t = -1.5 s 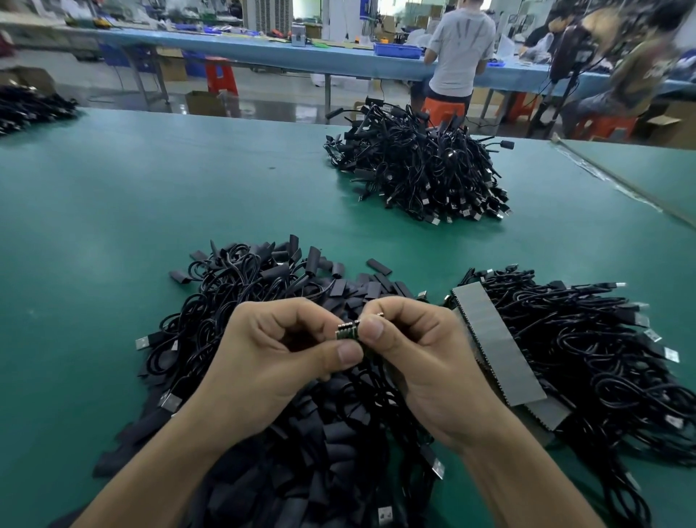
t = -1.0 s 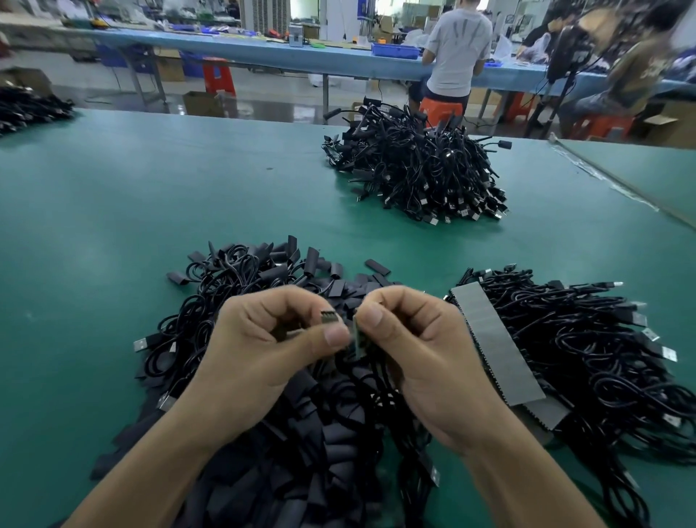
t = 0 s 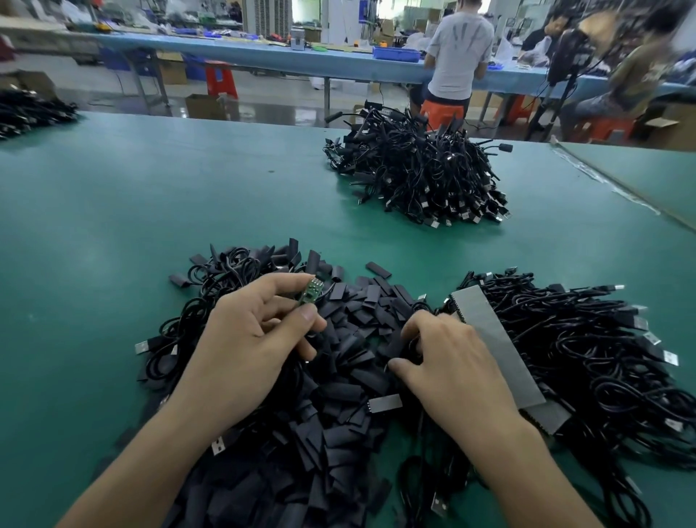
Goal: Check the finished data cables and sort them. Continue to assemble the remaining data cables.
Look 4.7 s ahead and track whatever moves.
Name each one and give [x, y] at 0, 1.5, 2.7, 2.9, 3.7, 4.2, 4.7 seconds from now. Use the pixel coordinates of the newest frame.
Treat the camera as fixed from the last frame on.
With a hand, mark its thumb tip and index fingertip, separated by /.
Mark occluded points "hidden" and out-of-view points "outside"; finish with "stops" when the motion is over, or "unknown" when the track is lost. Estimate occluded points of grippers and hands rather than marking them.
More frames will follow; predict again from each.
black USB cable with green circuit board: [311, 291] [326, 308] [324, 317] [324, 317] [323, 314] [332, 317] [321, 316]
left hand: [309, 308]/[316, 280] [335, 331]/[332, 305] [325, 330]/[328, 318] [326, 332]/[328, 321] [327, 330]/[323, 317] [340, 338]/[334, 319] [329, 331]/[323, 319]
right hand: [382, 354]/[396, 336] [343, 352]/[340, 315] [367, 359]/[369, 344] [350, 375]/[381, 374] [369, 346]/[349, 329] [346, 347]/[342, 341] [341, 370]/[340, 351]

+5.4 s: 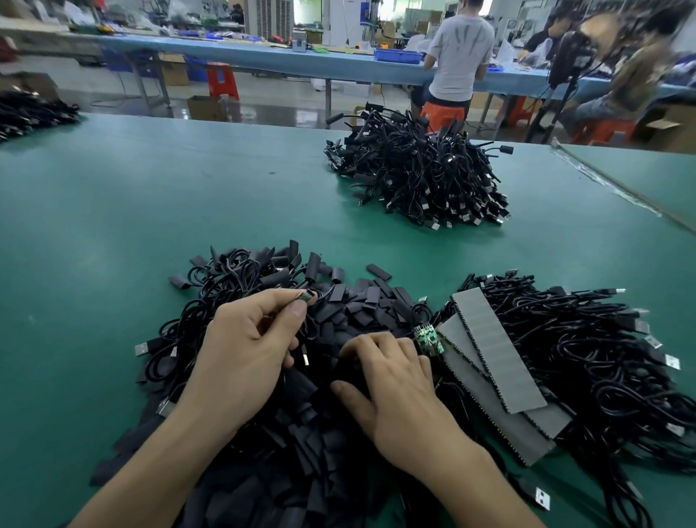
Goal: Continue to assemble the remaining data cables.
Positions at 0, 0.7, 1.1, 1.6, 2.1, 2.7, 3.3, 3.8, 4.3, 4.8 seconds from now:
black USB cable with green circuit board: [306, 297] [307, 291] [314, 297] [315, 300] [328, 316] [324, 321] [327, 323] [325, 304] [315, 304] [322, 313]
black heat-shrink sleeve: hidden hidden hidden hidden [351, 332] [359, 344] [364, 345] hidden hidden hidden
left hand: [299, 302]/[317, 298] [301, 300]/[321, 300] [309, 305]/[326, 308] [310, 305]/[328, 307] [331, 327]/[349, 323] [331, 328]/[344, 335] [334, 334]/[343, 336] [315, 301]/[341, 313] [314, 316]/[331, 310] [328, 323]/[329, 355]
right hand: [328, 379]/[337, 348] [347, 360]/[340, 339] [340, 364]/[354, 347] [349, 357]/[346, 344] [353, 336]/[355, 317] [332, 355]/[334, 321] [337, 357]/[337, 325] [326, 373]/[338, 332] [350, 340]/[357, 344] [342, 350]/[346, 323]

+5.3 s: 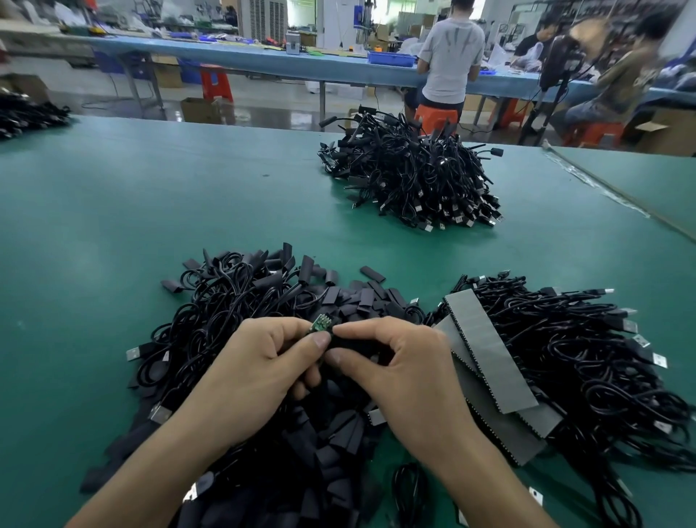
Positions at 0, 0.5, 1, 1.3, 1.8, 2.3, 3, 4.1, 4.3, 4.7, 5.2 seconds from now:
black USB cable with green circuit board: [322, 324] [319, 324] [310, 303] [296, 285] [289, 283] [285, 280] [284, 281] [309, 328] [313, 328] [309, 314] [331, 325]
black heat-shrink sleeve: hidden hidden hidden hidden hidden hidden hidden [338, 342] [343, 344] [347, 339] [364, 326]
left hand: [325, 334]/[331, 358] [324, 331]/[330, 357] [302, 313]/[313, 299] [283, 293]/[287, 303] [274, 294]/[285, 294] [271, 287]/[280, 291] [272, 288]/[279, 293] [322, 340]/[323, 319] [326, 339]/[327, 321] [308, 322]/[322, 310] [316, 323]/[327, 329]
right hand: [325, 350]/[331, 313] [331, 352]/[331, 328] [311, 386]/[327, 339] [319, 379]/[321, 365] [326, 369]/[333, 345] [284, 415]/[296, 385] [302, 391]/[287, 372] [316, 366]/[324, 325] [322, 357]/[325, 323] [334, 346]/[339, 316] [357, 332]/[352, 313]

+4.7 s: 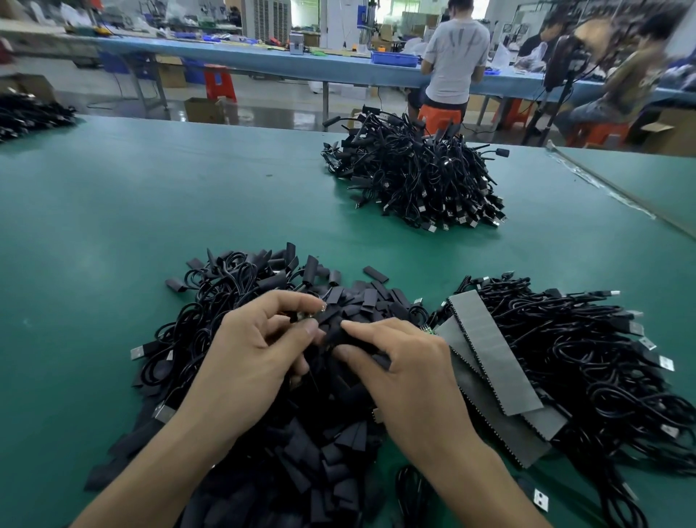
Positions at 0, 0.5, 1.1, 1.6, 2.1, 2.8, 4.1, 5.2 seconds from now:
black USB cable with green circuit board: [312, 315] [334, 326] [332, 337] [334, 350] [329, 346] [330, 338] [345, 362] [347, 348]
black heat-shrink sleeve: [350, 340] [367, 327] [364, 335] [365, 352] [361, 350] [350, 346] [363, 364] [360, 342]
left hand: [311, 322]/[325, 310] [320, 324]/[331, 329] [318, 328]/[332, 340] [328, 333]/[341, 349] [318, 325]/[333, 347] [321, 324]/[339, 346] [338, 361]/[345, 368] [343, 353]/[346, 356]
right hand: [337, 347]/[342, 316] [361, 332]/[356, 314] [360, 347]/[353, 318] [356, 359]/[344, 332] [355, 356]/[347, 331] [345, 358]/[343, 323] [347, 372]/[345, 348] [370, 340]/[375, 336]

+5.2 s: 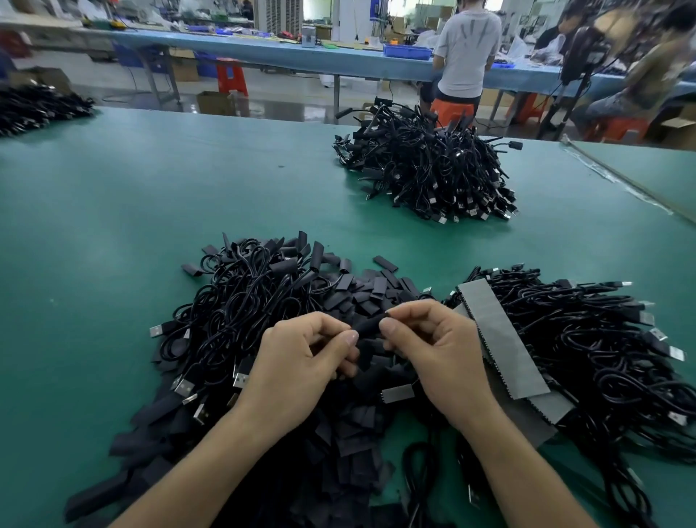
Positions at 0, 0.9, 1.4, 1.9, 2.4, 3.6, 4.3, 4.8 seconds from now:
black USB cable with green circuit board: [358, 330] [276, 279] hidden hidden hidden hidden hidden hidden
black USB cable with green circuit board: hidden hidden hidden [377, 298] [372, 310] [356, 312] [364, 316] [359, 312]
bunch of black cables with joined circuit boards: hidden [435, 332] [416, 330] [393, 314] [382, 332] hidden hidden hidden
left hand: [354, 335]/[357, 338] [297, 264]/[260, 251] [386, 316]/[383, 305] [391, 313]/[380, 313] [386, 318]/[371, 322] [348, 316]/[355, 314] [353, 322]/[359, 316] [345, 319]/[353, 312]
right hand: [380, 323]/[385, 319] [426, 343]/[433, 314] [399, 338]/[404, 328] [385, 296]/[386, 305] [380, 293]/[364, 309] [359, 338]/[373, 313] [352, 337]/[346, 327] [347, 346]/[345, 336]

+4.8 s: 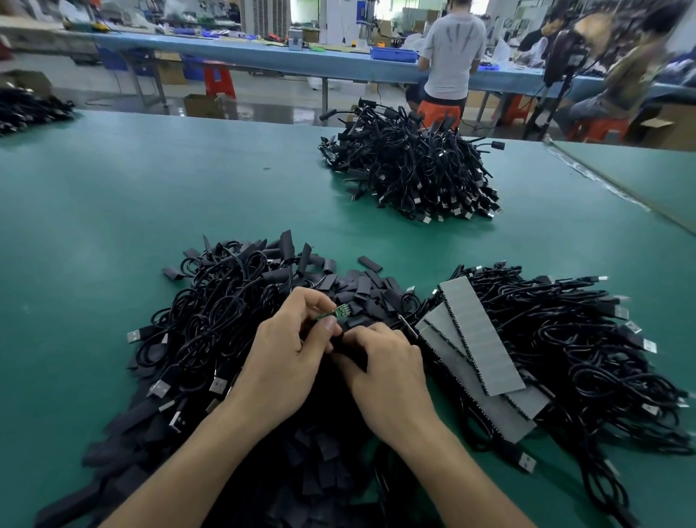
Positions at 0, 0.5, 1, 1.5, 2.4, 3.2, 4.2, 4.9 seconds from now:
left hand: [327, 320]/[334, 313] [322, 315]/[330, 300] [321, 317]/[332, 302] [331, 320]/[331, 302] [328, 321]/[329, 299] [332, 324]/[332, 304] [336, 328]/[336, 308] [317, 317]/[341, 314]
right hand: [330, 348]/[328, 338] [341, 343]/[344, 339] [341, 343]/[330, 310] [342, 344]/[337, 324] [321, 355]/[326, 336] [343, 320]/[355, 345] [339, 344]/[339, 315] [354, 326]/[355, 315]

